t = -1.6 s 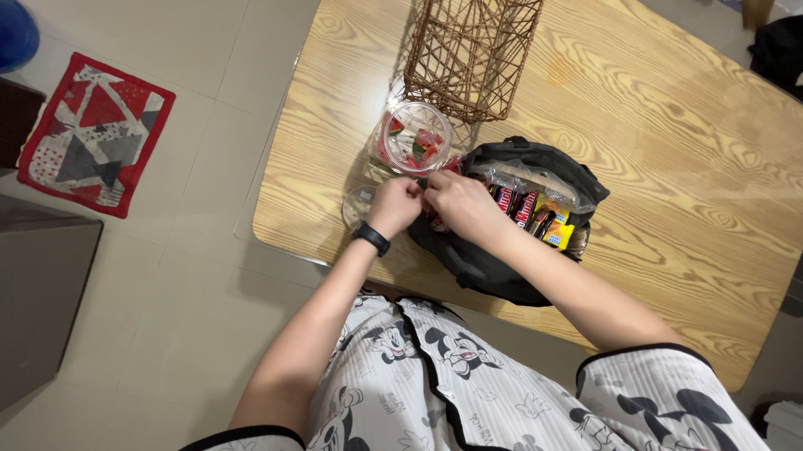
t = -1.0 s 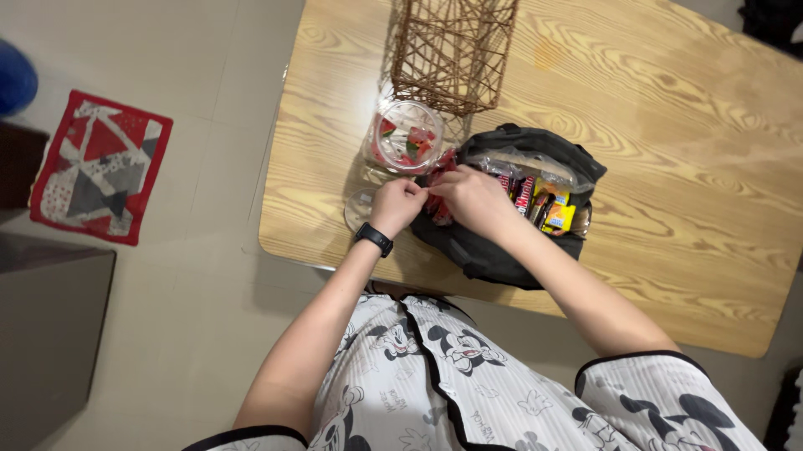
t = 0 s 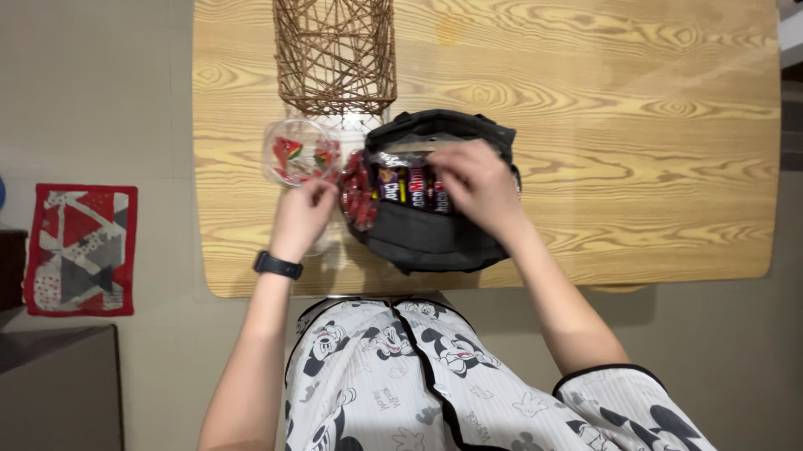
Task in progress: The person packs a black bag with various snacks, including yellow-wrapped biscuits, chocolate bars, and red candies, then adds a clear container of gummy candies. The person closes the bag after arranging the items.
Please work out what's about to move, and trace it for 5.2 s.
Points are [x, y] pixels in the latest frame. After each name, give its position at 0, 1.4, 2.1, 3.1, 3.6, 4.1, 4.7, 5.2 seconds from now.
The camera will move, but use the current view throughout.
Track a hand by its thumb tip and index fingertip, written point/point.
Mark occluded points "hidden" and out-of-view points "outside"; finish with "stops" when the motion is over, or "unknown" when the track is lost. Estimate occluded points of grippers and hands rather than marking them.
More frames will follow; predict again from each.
clear plastic jar of gummy candies: [302, 155] [302, 155] [257, 161] [268, 168] [277, 153] [332, 121] [416, 76] [459, 71]
clear round jar lid: [319, 241] [273, 222] [255, 149] [257, 161] [297, 130] [383, 89] [485, 57] [532, 62]
left hand: [332, 191]/[332, 192] [299, 230]/[233, 206] [308, 168]/[203, 150] [318, 183]/[215, 166] [317, 188]/[212, 92] [372, 170]/[299, 36] [455, 139]/outside [492, 129]/[484, 6]
right hand: [441, 172]/[434, 161] [390, 159]/[381, 141] [282, 184]/[238, 100] [289, 191]/[226, 132] [330, 177]/[231, 98] [389, 157]/[358, 33] [505, 138]/outside [528, 98]/outside

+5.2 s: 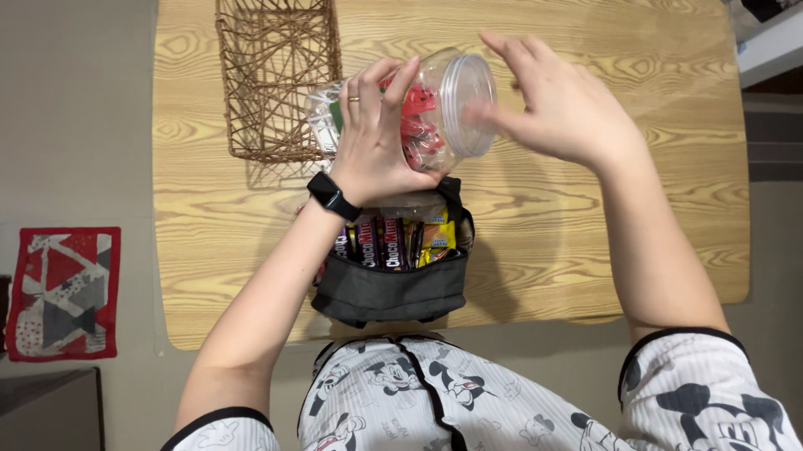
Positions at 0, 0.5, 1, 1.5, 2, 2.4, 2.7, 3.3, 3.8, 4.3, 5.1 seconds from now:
clear plastic jar of gummy candies: [404, 115] [458, 94] [483, 65] [509, 74] [513, 61] [526, 69] stops
clear round jar lid: [470, 105] [528, 83] [536, 50] [530, 48] [540, 32] [557, 40] stops
black fabric bag: [391, 257] [391, 257] [391, 257] [391, 257] [391, 257] [385, 241] [383, 236] [384, 231] [384, 228] [385, 229] [390, 220]
left hand: [446, 167]/[411, 59] [489, 140]/[471, 44] [502, 139]/[483, 43] [386, 153]/[366, 114] [338, 161]/[321, 131] [324, 182]/[324, 173] [321, 196]/[324, 188] [377, 165]/[383, 150] [380, 162]/[397, 144] [408, 164]/[412, 148] [387, 158]/[393, 140]
right hand: [466, 142]/[486, 40] [500, 84]/[544, 60] [500, 66]/[549, 28] [515, 77]/[545, 22] [523, 52]/[550, 35] [484, 122]/[500, 106] [435, 209]/[433, 185] [399, 215]/[391, 194] [398, 215]/[390, 195] [400, 212]/[391, 194] [411, 207]/[403, 190]

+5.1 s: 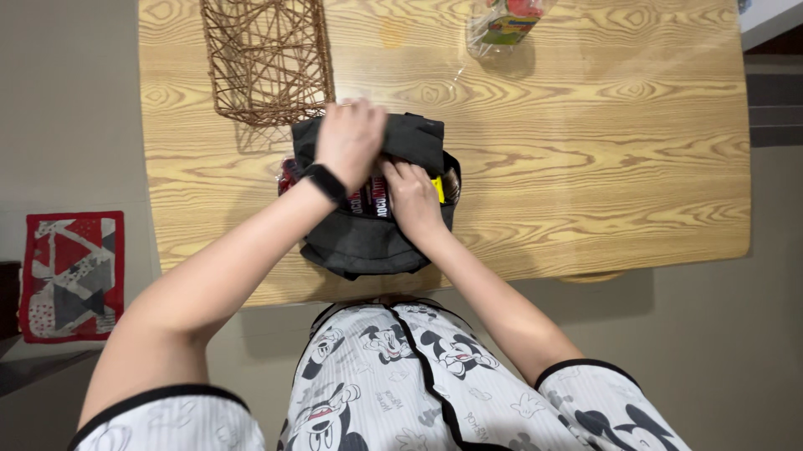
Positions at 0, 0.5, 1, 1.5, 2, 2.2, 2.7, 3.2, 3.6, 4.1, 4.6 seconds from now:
black fabric bag: [374, 197] [374, 195] [375, 197] [377, 205] [371, 212] [368, 215] [368, 218] [367, 217] [365, 214] [366, 209] [366, 206]
left hand: [367, 133]/[370, 114] [317, 166]/[322, 156] [365, 154]/[369, 149] [377, 182]/[380, 174] [418, 164]/[419, 162] [419, 169]/[418, 169] [442, 181]/[443, 178] [446, 177]/[448, 173] [439, 196]/[454, 156] [421, 229]/[405, 221] [417, 223]/[407, 225]
right hand: [394, 183]/[385, 165] [391, 169]/[395, 157] [421, 164]/[430, 140] [421, 180]/[426, 156] [452, 208]/[450, 201] [454, 216]/[450, 205] [452, 221]/[444, 203] [450, 223]/[449, 196] [440, 215]/[444, 187] [443, 213]/[449, 201] [449, 203]/[453, 199]

